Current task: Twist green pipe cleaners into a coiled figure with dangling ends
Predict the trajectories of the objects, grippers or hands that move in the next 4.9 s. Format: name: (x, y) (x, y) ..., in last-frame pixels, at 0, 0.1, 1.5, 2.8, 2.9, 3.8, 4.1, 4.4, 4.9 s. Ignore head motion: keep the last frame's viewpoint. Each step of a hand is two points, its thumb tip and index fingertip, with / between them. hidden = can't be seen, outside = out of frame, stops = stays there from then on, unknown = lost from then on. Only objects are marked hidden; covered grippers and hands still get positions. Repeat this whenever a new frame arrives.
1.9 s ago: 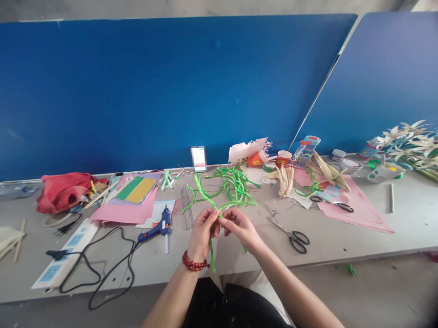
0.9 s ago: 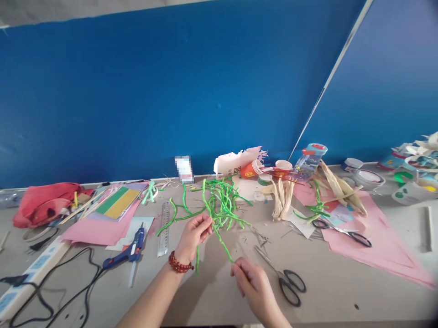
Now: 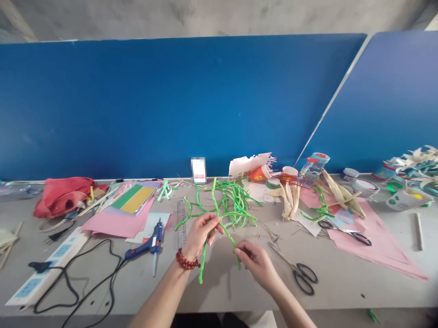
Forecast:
green pipe cleaner bundle: (219, 221) (210, 221) (215, 240) (216, 231) stops
left hand: (220, 216)/(218, 225) (210, 217)/(209, 226) (216, 237)/(212, 243) (214, 233)/(217, 237) stops
right hand: (235, 249)/(238, 259) (223, 249)/(229, 258) (250, 238)/(246, 242) (217, 234)/(216, 241) (217, 234)/(217, 241) (217, 235)/(216, 246) (218, 234)/(218, 246) (218, 235)/(217, 246) (216, 234)/(214, 250)

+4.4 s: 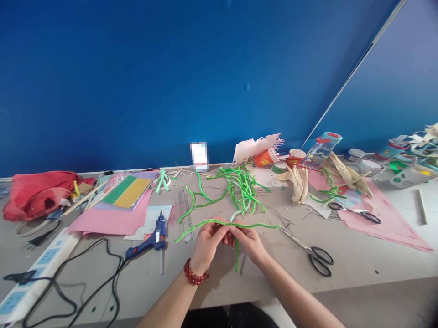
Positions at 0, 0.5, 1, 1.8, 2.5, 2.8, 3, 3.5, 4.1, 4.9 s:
green pipe cleaner bundle: (229, 225) (229, 224) (226, 223) (229, 228) (227, 231) (238, 230) (237, 230) (235, 230) (226, 227) (225, 223)
left hand: (230, 225)/(229, 229) (228, 225)/(228, 229) (225, 222)/(224, 229) (231, 230)/(228, 232) (232, 234)/(232, 237) (239, 241)/(234, 246) (240, 241)/(234, 245) (235, 236)/(231, 243) (229, 228)/(224, 237) (225, 223)/(222, 233)
right hand: (230, 226)/(229, 238) (228, 226)/(226, 242) (228, 226)/(227, 230) (232, 227)/(231, 230) (226, 232)/(227, 230) (234, 223)/(238, 226) (235, 221)/(240, 223) (232, 213)/(238, 217) (228, 203)/(227, 190) (227, 221)/(226, 224)

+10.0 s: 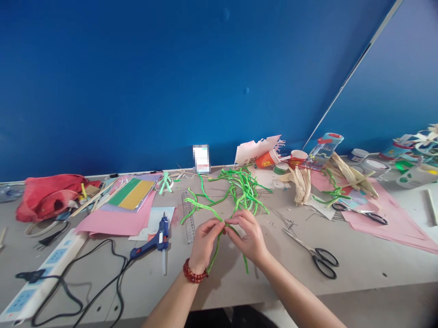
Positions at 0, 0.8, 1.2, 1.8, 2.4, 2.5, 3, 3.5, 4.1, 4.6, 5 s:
green pipe cleaner bundle: (225, 223) (226, 224) (225, 224) (233, 232) (233, 228) (233, 228) (228, 224) (224, 225) (230, 226) (232, 229) (231, 225)
left hand: (224, 223)/(224, 232) (225, 223)/(223, 231) (231, 231)/(231, 231) (231, 228)/(230, 235) (231, 231)/(231, 230) (231, 231)/(233, 230) (232, 225)/(230, 225) (229, 220)/(227, 216) (226, 223)/(230, 220) (235, 227)/(238, 224) (231, 226)/(233, 237)
right hand: (228, 225)/(225, 224) (229, 228)/(226, 224) (222, 241)/(220, 224) (222, 230)/(221, 227) (227, 228)/(223, 227) (228, 228)/(223, 227) (226, 227)/(221, 224) (227, 252)/(224, 233) (234, 221)/(231, 220) (236, 218)/(237, 221) (234, 223)/(235, 223)

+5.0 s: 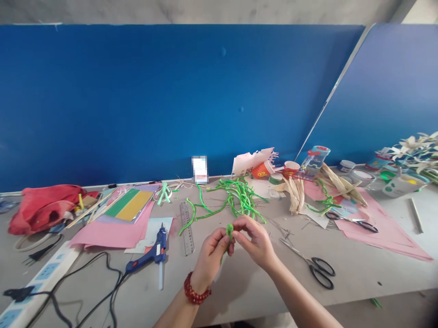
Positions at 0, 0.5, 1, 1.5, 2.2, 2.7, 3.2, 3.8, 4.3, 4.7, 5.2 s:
green pipe cleaner bundle: (229, 233) (229, 235) (231, 236) (228, 234) (231, 239) (230, 243) (231, 245) (229, 244) (230, 243) (231, 244) (233, 239)
left hand: (230, 235)/(231, 246) (229, 237)/(232, 246) (234, 243)/(235, 250) (228, 236)/(231, 249) (234, 243)/(236, 259) (233, 244)/(236, 252) (237, 244)/(243, 250) (236, 242)/(238, 247) (236, 240)/(241, 245) (236, 243)/(239, 250) (237, 238)/(242, 248)
right hand: (232, 231)/(233, 231) (232, 238)/(234, 236) (232, 239)/(236, 235) (231, 237)/(234, 234) (234, 238)/(237, 238) (235, 241)/(236, 240) (233, 240)/(237, 239) (233, 237)/(233, 238) (231, 236)/(235, 237) (232, 239)/(235, 241) (234, 236)/(238, 237)

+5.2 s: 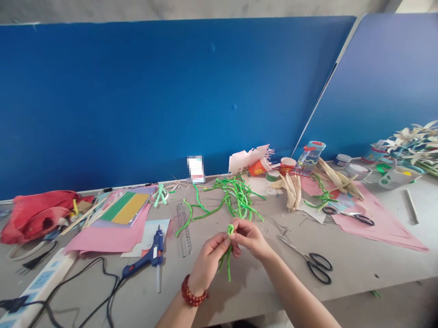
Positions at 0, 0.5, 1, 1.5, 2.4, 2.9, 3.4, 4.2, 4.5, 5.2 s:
green pipe cleaner bundle: (229, 239) (229, 238) (220, 239) (216, 238) (219, 237) (218, 239) (219, 249) (216, 241) (213, 237) (214, 231)
thin metal wire: hidden hidden hidden hidden (226, 232) (226, 234) (225, 234) (223, 233) (217, 235) (211, 240)
left hand: (233, 238)/(238, 248) (231, 238)/(232, 245) (221, 236)/(223, 243) (219, 235)/(221, 241) (219, 233)/(221, 234) (221, 234)/(225, 239) (226, 241)/(227, 252) (215, 241)/(223, 243) (212, 235)/(214, 229) (211, 235)/(218, 232)
right hand: (230, 236)/(234, 236) (229, 236)/(232, 237) (254, 192)/(255, 197) (255, 196)/(254, 196) (232, 229)/(228, 232) (233, 234)/(227, 235) (228, 235)/(227, 239) (220, 236)/(229, 238) (221, 238)/(221, 248) (215, 238)/(216, 248)

